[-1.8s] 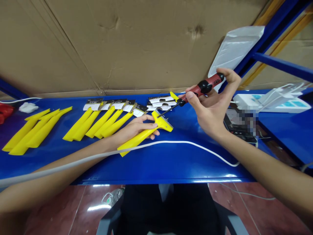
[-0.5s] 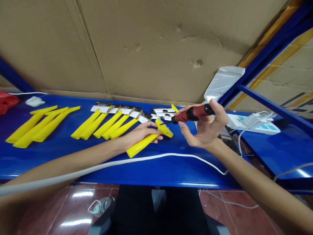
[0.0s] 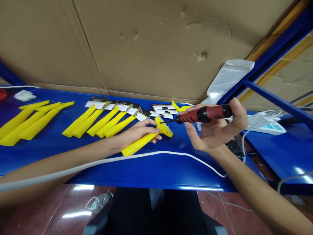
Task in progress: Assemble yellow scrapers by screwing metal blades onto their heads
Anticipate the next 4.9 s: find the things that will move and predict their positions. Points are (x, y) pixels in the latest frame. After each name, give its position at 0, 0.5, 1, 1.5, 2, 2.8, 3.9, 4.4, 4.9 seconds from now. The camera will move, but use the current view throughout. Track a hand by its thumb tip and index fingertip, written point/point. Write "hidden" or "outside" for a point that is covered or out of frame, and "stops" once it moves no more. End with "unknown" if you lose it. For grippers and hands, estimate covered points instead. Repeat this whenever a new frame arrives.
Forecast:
right hand: (180, 129)/(234, 105) (180, 132)/(233, 107) (179, 134)/(229, 105) (183, 126)/(227, 93) (181, 127)/(226, 93) (180, 126)/(225, 92) (181, 128)/(229, 92) (180, 127)/(226, 93) (181, 125)/(217, 90)

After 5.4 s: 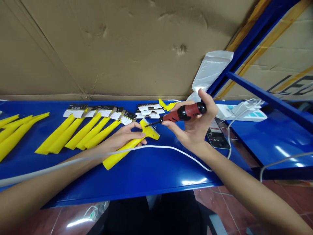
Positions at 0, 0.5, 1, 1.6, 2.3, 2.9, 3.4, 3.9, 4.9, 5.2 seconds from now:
red and black electric screwdriver: (182, 113) (181, 110) (180, 107) (182, 103) (181, 109) (178, 108) (177, 111) (177, 111) (179, 107) (176, 112)
right hand: (163, 131)/(200, 91) (163, 131)/(199, 91) (168, 122)/(197, 87) (169, 117)/(194, 85) (164, 123)/(190, 92) (163, 126)/(186, 94) (160, 127)/(185, 96) (159, 125)/(189, 95) (160, 123)/(186, 93) (155, 126)/(182, 97)

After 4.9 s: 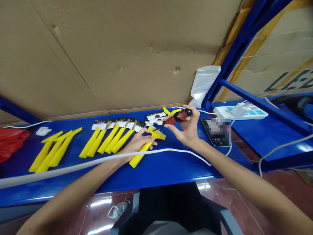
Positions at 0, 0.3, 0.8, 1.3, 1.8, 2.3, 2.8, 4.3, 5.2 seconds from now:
red and black electric screwdriver: (177, 117) (176, 120) (188, 109) (179, 120) (186, 116) (186, 115) (184, 117) (184, 115) (192, 112)
yellow scraper with metal blade: (146, 147) (146, 147) (149, 144) (154, 117) (160, 133) (162, 125) (157, 124) (160, 128) (167, 121)
left hand: (158, 138)/(151, 134) (158, 138)/(150, 134) (160, 135)/(152, 131) (161, 107)/(149, 103) (167, 124)/(160, 121) (166, 126)/(162, 127) (157, 122)/(164, 124) (161, 123)/(168, 129) (155, 126)/(154, 123)
right hand: (165, 130)/(180, 108) (162, 132)/(179, 109) (175, 115)/(191, 100) (174, 113)/(176, 118) (174, 115)/(181, 123) (176, 109)/(184, 120) (174, 112)/(176, 116) (172, 114)/(177, 119) (180, 108)/(187, 113)

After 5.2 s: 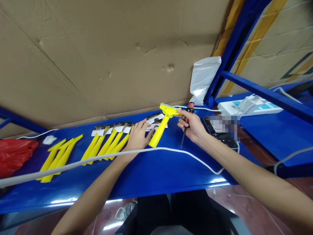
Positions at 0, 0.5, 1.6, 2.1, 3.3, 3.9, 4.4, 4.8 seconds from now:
red and black electric screwdriver: (189, 113) (189, 114) (187, 114) (183, 115) (184, 115) (198, 106) (226, 29) (181, 41)
yellow scraper with metal blade: (163, 125) (163, 126) (164, 126) (178, 135) (177, 134) (184, 120) (162, 80) (148, 95)
black and white packaging card: (155, 123) (153, 125) (148, 123) (154, 126) (153, 126) (151, 129) (146, 135) (142, 125)
left hand: (152, 129)/(152, 126) (153, 130)/(154, 124) (143, 120)/(138, 114) (153, 130)/(157, 132) (157, 132)/(151, 123) (148, 130)/(154, 134) (147, 130)/(154, 133) (153, 130)/(152, 132)
right hand: (175, 110)/(184, 114) (174, 111)/(183, 115) (174, 110)/(181, 113) (171, 111)/(180, 115) (173, 112)/(182, 116) (188, 94)/(194, 103) (193, 26)/(202, 39) (151, 71)/(168, 59)

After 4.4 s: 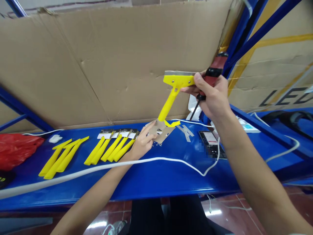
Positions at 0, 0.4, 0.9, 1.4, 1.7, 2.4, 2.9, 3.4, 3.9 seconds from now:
red and black electric screwdriver: (210, 77) (186, 80) (179, 85) (179, 84) (178, 84) (177, 88) (179, 86) (168, 99) (161, 108)
yellow scraper with metal blade: (171, 98) (162, 106) (158, 111) (160, 109) (157, 106) (159, 111) (159, 109) (152, 121) (148, 134)
black and white packaging card: (161, 132) (158, 129) (158, 127) (160, 128) (156, 127) (158, 129) (157, 128) (150, 128) (146, 126)
left hand: (152, 136)/(158, 138) (157, 136)/(157, 138) (156, 132)/(151, 137) (154, 131)/(150, 134) (154, 128)/(146, 122) (155, 130)/(153, 125) (159, 134)/(156, 130) (159, 133)/(155, 137) (157, 130)/(157, 137)
right hand: (193, 74)/(198, 78) (168, 93)/(178, 87) (166, 97)/(173, 83) (165, 95)/(175, 85) (163, 94)/(174, 84) (164, 100)/(174, 93) (164, 95)/(175, 92) (158, 111)/(171, 105) (153, 116)/(166, 114)

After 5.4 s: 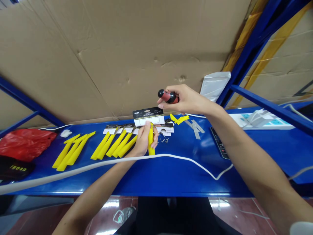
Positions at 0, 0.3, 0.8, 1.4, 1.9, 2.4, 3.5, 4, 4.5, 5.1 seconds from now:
red and black electric screwdriver: (169, 97) (168, 99) (163, 106) (164, 108) (170, 102) (178, 99) (195, 88) (209, 79) (209, 80) (214, 77)
yellow scraper with metal blade: (151, 135) (150, 135) (144, 144) (148, 146) (154, 141) (123, 152) (93, 149) stops
black and white packaging card: (149, 116) (148, 116) (147, 120) (154, 124) (160, 119) (129, 123) (104, 132) stops
left hand: (150, 121)/(160, 127) (146, 118)/(158, 130) (151, 123)/(145, 137) (158, 135)/(152, 144) (157, 128)/(161, 133) (122, 129)/(125, 135) (97, 137)/(96, 141) (58, 158)/(59, 159) (74, 156)/(72, 157) (79, 146)/(77, 146)
right hand: (158, 112)/(165, 103) (159, 112)/(169, 105) (156, 121)/(164, 112) (159, 120)/(164, 113) (164, 114)/(171, 108) (169, 114)/(181, 106) (182, 104)/(189, 100) (191, 95)/(193, 87) (193, 98)/(200, 90) (200, 97)/(204, 90)

